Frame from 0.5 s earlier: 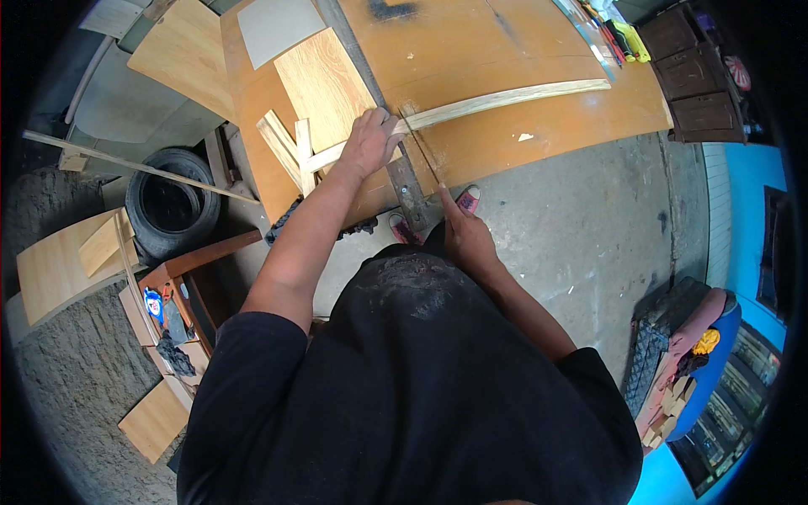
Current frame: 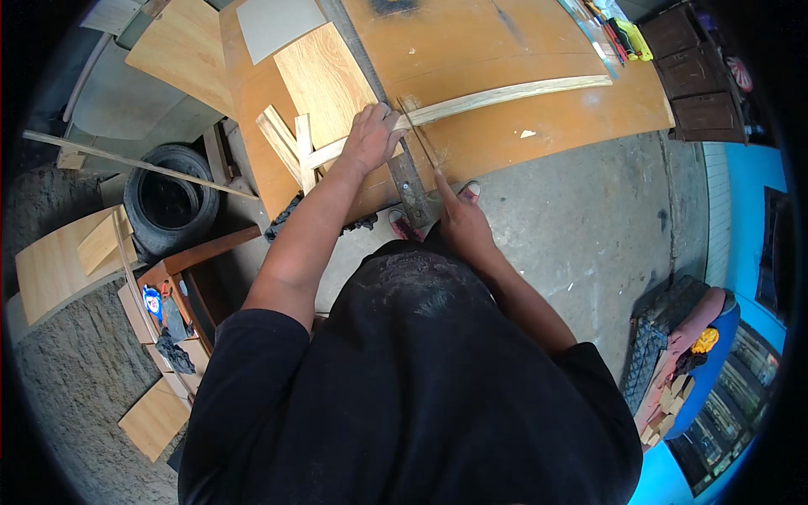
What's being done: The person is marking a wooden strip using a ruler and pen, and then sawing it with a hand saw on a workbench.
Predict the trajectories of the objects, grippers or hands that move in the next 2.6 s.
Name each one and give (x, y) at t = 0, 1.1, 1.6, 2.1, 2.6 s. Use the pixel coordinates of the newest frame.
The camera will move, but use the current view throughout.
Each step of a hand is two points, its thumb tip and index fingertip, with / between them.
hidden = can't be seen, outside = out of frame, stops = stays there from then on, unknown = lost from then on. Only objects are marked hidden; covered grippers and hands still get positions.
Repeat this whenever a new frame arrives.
hand saw: (420, 141) (416, 135) (409, 119) (405, 104) (407, 107)
right hand: (447, 207)/(441, 172) (445, 202)/(440, 166) (438, 184)/(431, 147) (432, 171)/(426, 134) (439, 176)/(431, 137)

